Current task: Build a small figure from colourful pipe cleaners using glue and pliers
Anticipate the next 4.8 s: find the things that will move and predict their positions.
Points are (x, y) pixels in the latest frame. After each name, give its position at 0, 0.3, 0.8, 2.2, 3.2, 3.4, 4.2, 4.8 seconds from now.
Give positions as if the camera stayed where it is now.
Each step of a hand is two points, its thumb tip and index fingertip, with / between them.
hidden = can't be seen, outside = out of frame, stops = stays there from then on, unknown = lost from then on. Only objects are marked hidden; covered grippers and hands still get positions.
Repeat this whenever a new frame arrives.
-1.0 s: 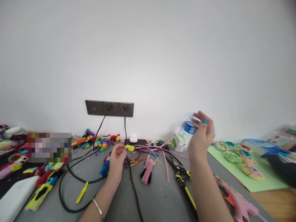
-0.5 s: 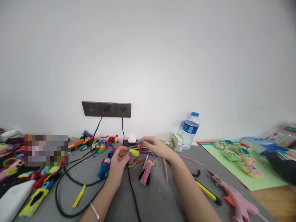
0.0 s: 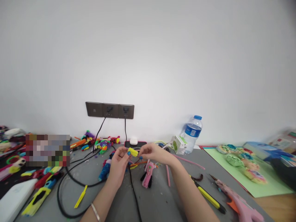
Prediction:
yellow pipe cleaner figure body: (133, 152) (129, 149) (134, 153) (137, 155) (135, 154) (136, 153) (138, 155) (138, 156)
left hand: (129, 151)/(126, 150) (125, 150)/(121, 148) (132, 153)/(127, 150) (134, 156)/(131, 152) (133, 156)/(129, 150) (133, 157)/(129, 151) (136, 160)/(137, 152) (136, 160)/(137, 155)
right hand: (140, 157)/(139, 158) (152, 136)/(153, 138) (164, 138)/(162, 130) (138, 156)/(137, 156) (142, 157)/(136, 151) (145, 155)/(138, 152) (145, 153)/(140, 152) (145, 154)/(141, 153)

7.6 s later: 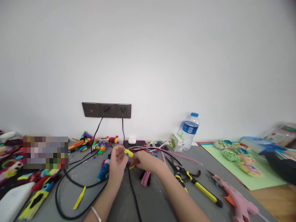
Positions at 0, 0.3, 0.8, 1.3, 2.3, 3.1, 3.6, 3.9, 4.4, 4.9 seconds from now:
short yellow pipe cleaner piece: (131, 167) (132, 169) (132, 166) (133, 163) (134, 153) (134, 152) hidden hidden hidden hidden
left hand: (128, 156)/(123, 149) (129, 155)/(125, 149) (129, 154)/(124, 149) (129, 155)/(124, 149) (131, 157)/(128, 152) (130, 156)/(127, 154) (130, 156)/(126, 153) (130, 155)/(127, 150) (131, 155)/(129, 149) (131, 155)/(130, 151)
right hand: (139, 165)/(130, 168) (138, 165)/(131, 169) (137, 166)/(132, 164) (137, 162)/(132, 162) (136, 153)/(135, 153) (136, 153)/(134, 153) (136, 155)/(132, 151) (132, 153)/(132, 149) (134, 150)/(134, 147) (133, 151)/(134, 148)

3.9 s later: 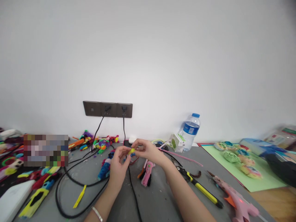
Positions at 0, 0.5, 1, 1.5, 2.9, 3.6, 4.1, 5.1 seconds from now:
yellow pipe cleaner figure body: (133, 151) (133, 150) (133, 150) (131, 152) (139, 145) (143, 139) (141, 142) (140, 143)
short yellow pipe cleaner piece: hidden hidden hidden hidden (142, 150) (145, 143) (144, 146) (142, 148)
left hand: (131, 154)/(128, 150) (131, 155)/(130, 149) (131, 155)/(130, 150) (132, 154)/(130, 151) (129, 152)/(129, 151) (126, 149)/(125, 152) (129, 152)/(131, 152) (127, 151)/(127, 149)
right hand: (133, 153)/(133, 149) (135, 150)/(135, 147) (134, 150)/(135, 147) (135, 151)/(134, 149) (142, 144)/(141, 142) (146, 137)/(144, 136) (144, 140)/(142, 138) (143, 142)/(141, 140)

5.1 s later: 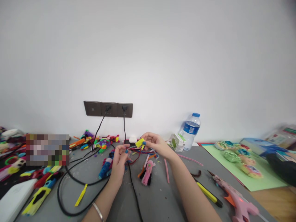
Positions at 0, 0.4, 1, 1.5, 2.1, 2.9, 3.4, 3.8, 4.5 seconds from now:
yellow pipe cleaner figure body: (140, 142) (136, 148) (135, 150) stops
short yellow pipe cleaner piece: (142, 147) (139, 155) (139, 156) (138, 158) (139, 145) (137, 147) (136, 147) (135, 149) hidden
left hand: (127, 150)/(127, 148) (134, 156)/(132, 147) stops
right hand: (144, 142)/(141, 140) (139, 150)/(139, 146) (139, 153)/(138, 148) (138, 154)/(137, 150) (142, 144)/(142, 143) (140, 146)/(140, 145) (139, 147)/(140, 146) (138, 150)/(140, 149) (137, 150)/(139, 151)

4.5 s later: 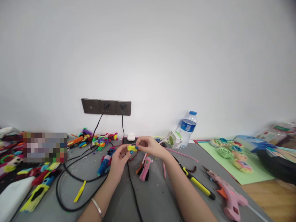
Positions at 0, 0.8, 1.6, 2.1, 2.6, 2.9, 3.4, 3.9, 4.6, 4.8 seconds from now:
yellow pipe cleaner figure body: (132, 148) (132, 149) (129, 147) (133, 150) (132, 149) (139, 155) (141, 158) (142, 158) (142, 159) (136, 152)
black phone in red case: (130, 141) (130, 141) (130, 141) (129, 140) (128, 139) (129, 142) (139, 132) (138, 131) (135, 141) (135, 141)
wavy pale green pipe cleaner: hidden hidden hidden hidden (137, 142) (134, 142) (143, 132) (136, 136) (135, 143) (135, 143)
left hand: (132, 151)/(130, 146) (133, 151)/(129, 146) (130, 149)/(125, 145) (134, 153)/(129, 148) (133, 152)/(129, 147) (139, 158)/(135, 153) (142, 162)/(139, 156) (142, 162)/(139, 156) (142, 162)/(140, 155) (137, 155)/(136, 150)
right hand: (135, 148)/(137, 149) (136, 151)/(136, 151) (148, 139)/(145, 140) unknown

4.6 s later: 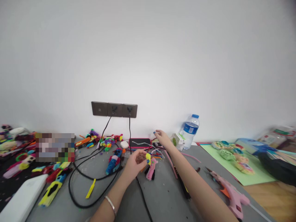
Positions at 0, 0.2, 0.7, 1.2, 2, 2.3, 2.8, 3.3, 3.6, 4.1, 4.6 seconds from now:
yellow pipe cleaner figure body: (148, 158) (143, 152) (144, 152) (144, 153) (139, 147) (139, 148) (139, 148) (138, 147) (137, 146) (131, 143) (130, 142)
pink hot glue gun: (232, 194) (232, 194) (235, 193) (270, 201) (163, 154) (162, 156) (163, 155) (162, 155) (162, 155) (200, 148) (239, 190)
left hand: (149, 161)/(147, 155) (144, 155)/(142, 150) (144, 154)/(142, 149) (144, 155)/(142, 150) (139, 150)/(137, 145) (140, 151)/(139, 146) (139, 150)/(138, 145) (137, 148)/(135, 145) (136, 148)/(133, 145) (130, 145)/(128, 141) (130, 144)/(127, 141)
right hand: (155, 133)/(154, 131) (170, 138)/(169, 133) (225, 197)/(242, 221) (251, 204)/(250, 204) (164, 166)/(163, 174) (161, 167)/(159, 173) (161, 167)/(162, 176) (161, 166)/(162, 175) (161, 165)/(164, 176) (200, 155)/(187, 169) (237, 182)/(244, 205)

